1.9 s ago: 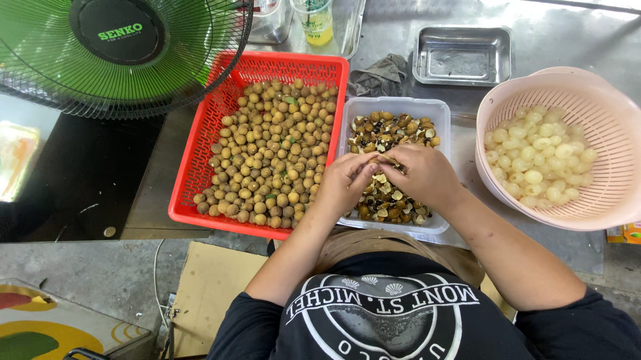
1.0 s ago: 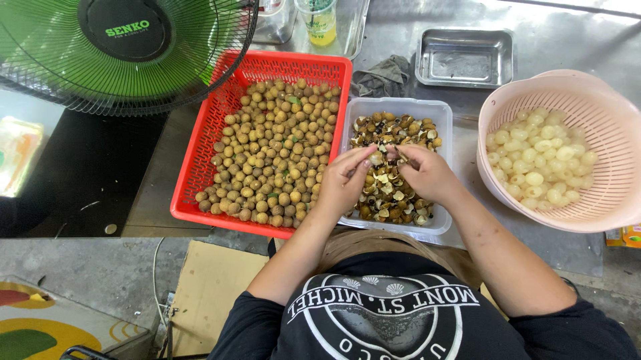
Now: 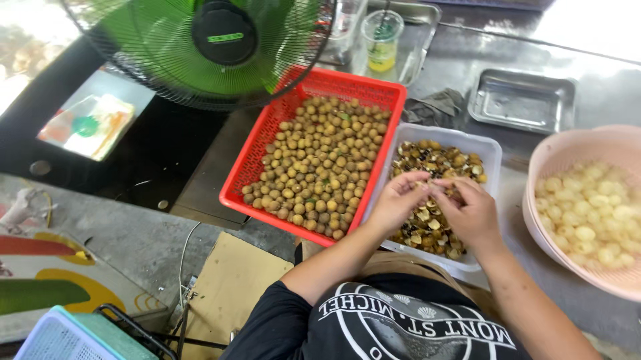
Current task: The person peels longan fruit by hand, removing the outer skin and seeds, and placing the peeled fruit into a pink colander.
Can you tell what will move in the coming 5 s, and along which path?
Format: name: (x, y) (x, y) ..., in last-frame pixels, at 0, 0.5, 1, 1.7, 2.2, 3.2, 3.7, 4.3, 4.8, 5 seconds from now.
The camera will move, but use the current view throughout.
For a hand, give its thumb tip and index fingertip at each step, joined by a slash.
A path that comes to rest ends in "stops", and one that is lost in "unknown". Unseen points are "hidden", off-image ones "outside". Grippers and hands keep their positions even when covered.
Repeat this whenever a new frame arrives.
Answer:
longan fruit: hidden hidden hidden (380, 142) (409, 175) (410, 186) (417, 192) (418, 183) (421, 191) (419, 179)
slim metal pitting tool: hidden hidden hidden hidden (494, 206) hidden hidden (490, 206) (458, 191) (449, 186)
left hand: (426, 186)/(429, 176) (421, 190)/(422, 171) (314, 116)/(311, 111) (368, 148)/(378, 130) (402, 174)/(413, 164) (404, 175)/(413, 190) (410, 184)/(416, 199) (415, 187)/(419, 174) (415, 194)/(426, 190) (412, 186)/(423, 172)
right hand: (433, 194)/(437, 183) (548, 198)/(550, 193) (587, 227)/(586, 223) (428, 202)/(418, 185) (431, 195)/(415, 168) (444, 177)/(434, 164) (438, 181)/(427, 171) (440, 196)/(424, 171) (448, 182)/(438, 169) (449, 194)/(450, 173)

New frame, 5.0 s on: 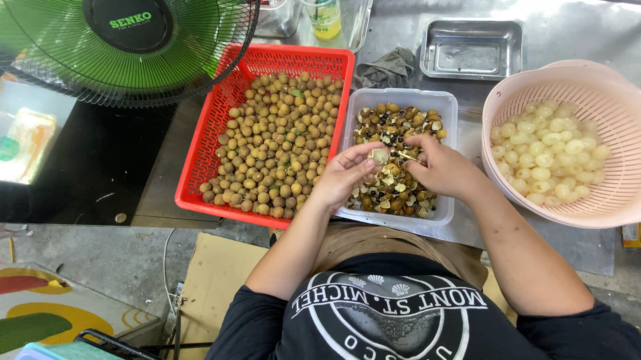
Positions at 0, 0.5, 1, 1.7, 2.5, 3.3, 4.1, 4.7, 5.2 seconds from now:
longan fruit: (380, 156) (380, 148) (383, 153) (379, 160) (381, 151) (375, 149) (409, 155) hidden hidden
slim metal pitting tool: (412, 158) (401, 160) (439, 177) hidden hidden (401, 149) (427, 148) hidden hidden
left hand: (374, 164)/(382, 147) (376, 159)/(376, 138) (378, 157)/(378, 144) (368, 148)/(374, 163) (380, 157)/(384, 142) (352, 138)/(357, 132) (404, 162)/(398, 154) (301, 102)/(302, 96) (280, 84)/(264, 86)
right hand: (412, 166)/(411, 144) (403, 163)/(398, 158) (391, 163)/(398, 160) (393, 166)/(390, 173) (391, 153)/(391, 141) (391, 158)/(389, 159) (416, 152)/(409, 150) unknown

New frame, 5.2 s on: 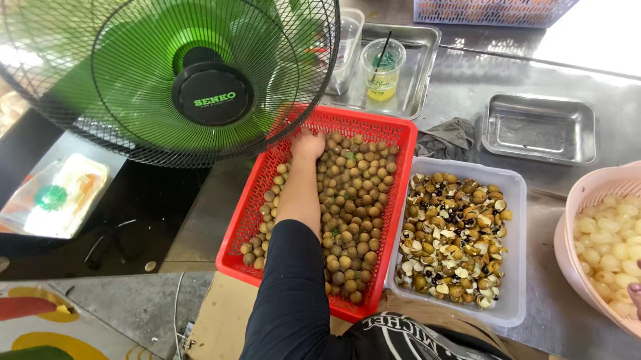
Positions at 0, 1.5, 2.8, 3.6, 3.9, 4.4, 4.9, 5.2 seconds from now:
longan fruit: hidden (440, 248) (446, 236) (458, 255) (442, 258) (456, 260) (451, 263) (445, 270)
slim metal pitting tool: hidden hidden (470, 249) (540, 302) (537, 303) (539, 302) (538, 307) (536, 300)
left hand: (322, 128)/(304, 127) (421, 240)/(430, 221) (435, 239)/(443, 217) (449, 248)/(456, 237) (435, 222)/(441, 246) (449, 254)/(456, 248) (438, 240)/(444, 252) (442, 239)/(439, 266)
right hand: (616, 271)/(625, 259) (480, 289)/(465, 256) (473, 260)/(471, 246) (474, 274)/(482, 270) (472, 285)/(479, 284) (480, 280)/(484, 280) (474, 284)/(482, 286) (479, 290)/(479, 289)

